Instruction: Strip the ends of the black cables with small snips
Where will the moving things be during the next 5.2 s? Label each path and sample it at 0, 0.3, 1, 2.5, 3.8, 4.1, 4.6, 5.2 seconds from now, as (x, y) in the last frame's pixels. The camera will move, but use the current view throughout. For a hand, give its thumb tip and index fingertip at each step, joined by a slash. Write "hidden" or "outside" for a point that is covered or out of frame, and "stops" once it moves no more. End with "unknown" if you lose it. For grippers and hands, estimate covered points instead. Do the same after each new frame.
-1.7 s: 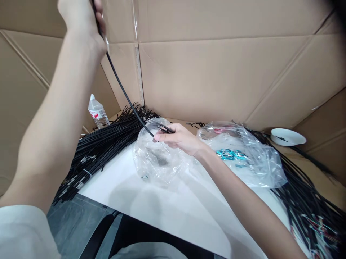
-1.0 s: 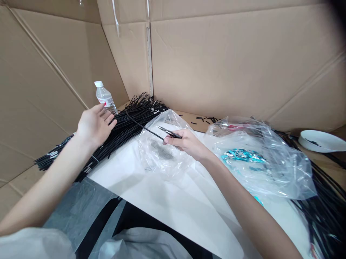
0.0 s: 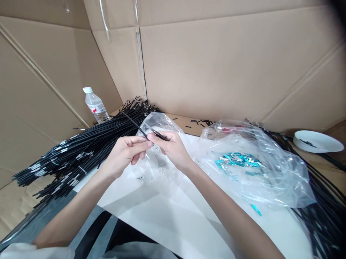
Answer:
small black snips: (159, 135) (166, 138) (163, 141) stops
left hand: (156, 145)/(150, 151) (160, 148)/(151, 154) (157, 151)/(151, 156) (153, 155)/(150, 160) (153, 159)/(148, 163) (155, 157)/(151, 160) (162, 154)/(155, 158) (159, 155)/(151, 161)
right hand: (146, 134)/(154, 145) (151, 142)/(163, 150) (153, 150)/(166, 153) (156, 149)/(162, 150) (162, 152)/(168, 152) (159, 150)/(170, 153) (155, 150)/(163, 152) (154, 150)/(161, 153)

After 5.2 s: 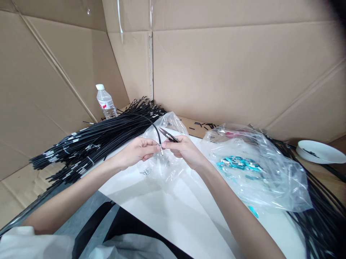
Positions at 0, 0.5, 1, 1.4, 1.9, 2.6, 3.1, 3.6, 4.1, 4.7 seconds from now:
black cable: (136, 114) (136, 114) (138, 113) (139, 113) (139, 114) (138, 115) (140, 116) (145, 107) (116, 83) (121, 94)
small black snips: (169, 136) (170, 138) (173, 135) (175, 133) (175, 133) (173, 136) (173, 136) (196, 128) (178, 143) (172, 149)
left hand: (164, 149)/(157, 155) (165, 149)/(155, 156) (169, 152)/(162, 159) (169, 151)/(160, 157) (163, 150)/(158, 153) (150, 148)/(148, 149) (162, 129)/(162, 131) (169, 116)/(169, 121) (161, 125)/(158, 125) (159, 124)/(155, 124)
right hand: (160, 145)/(166, 148) (159, 145)/(164, 148) (161, 142)/(168, 146) (161, 141)/(169, 142) (161, 141)/(168, 144) (160, 141)/(175, 147) (159, 140)/(169, 146) (183, 125)/(189, 133) (174, 136)/(173, 150) (171, 142)/(170, 155)

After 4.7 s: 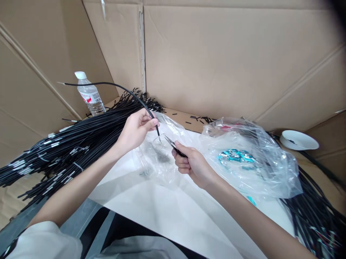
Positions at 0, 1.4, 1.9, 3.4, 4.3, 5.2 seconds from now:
black cable: (112, 84) (90, 94) (90, 98) (91, 105) (92, 130) (87, 134)
small black snips: (176, 148) (168, 144) (166, 146) (165, 148) (167, 147) (168, 145)
left hand: (160, 121)/(155, 122) (160, 126)/(155, 127) (157, 130)/(154, 132) (157, 134)/(155, 136) (155, 131)/(153, 133) (154, 131)/(151, 133)
right hand: (174, 141)/(175, 156) (165, 139)/(170, 151) (163, 142)/(168, 148) (162, 144)/(166, 149) (165, 143)/(174, 156) (166, 141)/(174, 154)

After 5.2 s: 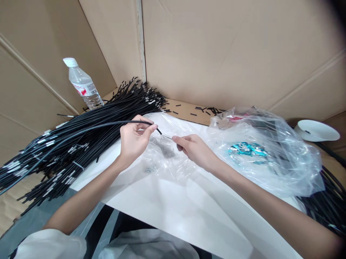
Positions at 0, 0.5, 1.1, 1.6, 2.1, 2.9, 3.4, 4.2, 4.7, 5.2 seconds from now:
black cable: (81, 132) (80, 133) (78, 136) (75, 139) (75, 140) (81, 166) (80, 163) stops
small black snips: (173, 140) (172, 140) (171, 140) (170, 142) (169, 143) (167, 141) (167, 142) stops
right hand: (171, 136)/(181, 151) (171, 136)/(181, 150) (166, 135)/(175, 147) (166, 138)/(176, 148) (165, 137)/(173, 149) (164, 136)/(170, 152) (162, 136)/(171, 149) stops

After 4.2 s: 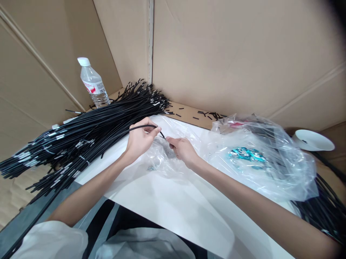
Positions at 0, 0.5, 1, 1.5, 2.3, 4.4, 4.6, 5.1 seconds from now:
black cable: (88, 156) (87, 157) (86, 157) (84, 157) (76, 151) (71, 69) (59, 71) (82, 119)
small black snips: (170, 143) (171, 144) (169, 144) (170, 145) (182, 149) (233, 168) (235, 172) (224, 178)
left hand: (161, 128)/(157, 130) (160, 128)/(156, 130) (159, 128)/(155, 130) (158, 126)/(153, 129) (160, 124)/(153, 125) (140, 112)/(137, 117) (103, 115)/(100, 122) (100, 153)/(106, 141)
right hand: (166, 137)/(173, 147) (167, 137)/(173, 149) (166, 138)/(172, 149) (167, 138)/(172, 152) (179, 148)/(189, 161) (219, 166)/(224, 179) (222, 171)/(227, 184) (213, 177)/(215, 189)

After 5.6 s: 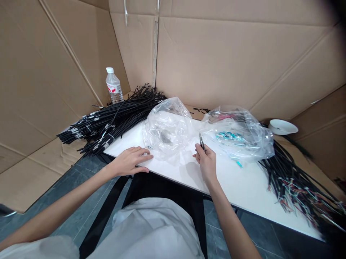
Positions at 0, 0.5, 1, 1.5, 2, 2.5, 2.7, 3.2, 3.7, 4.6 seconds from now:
small black snips: (202, 143) (201, 145) (201, 146) (201, 147) (200, 144) (188, 119) (187, 118) (190, 120) (189, 127) (188, 118)
clear plastic bag with gray wire scraps: (168, 129) (168, 129) (168, 129) (168, 129) (167, 129) (166, 122) stops
left hand: (149, 170)/(152, 158) (145, 169)/(148, 169) (161, 176)/(164, 171) (170, 140)/(170, 139) (170, 122)/(169, 122) (165, 153)/(165, 151) (156, 153)/(165, 151) (155, 175)/(157, 167) (161, 140)/(164, 140) (160, 148)/(159, 150)
right hand: (196, 144)/(198, 153) (194, 145)/(196, 153) (195, 146)/(196, 154) (195, 148)/(197, 155) (192, 145)/(196, 154) (175, 123)/(184, 125) (175, 122)/(183, 124) (176, 124)/(185, 126) (176, 131)/(184, 135) (173, 122)/(181, 124)

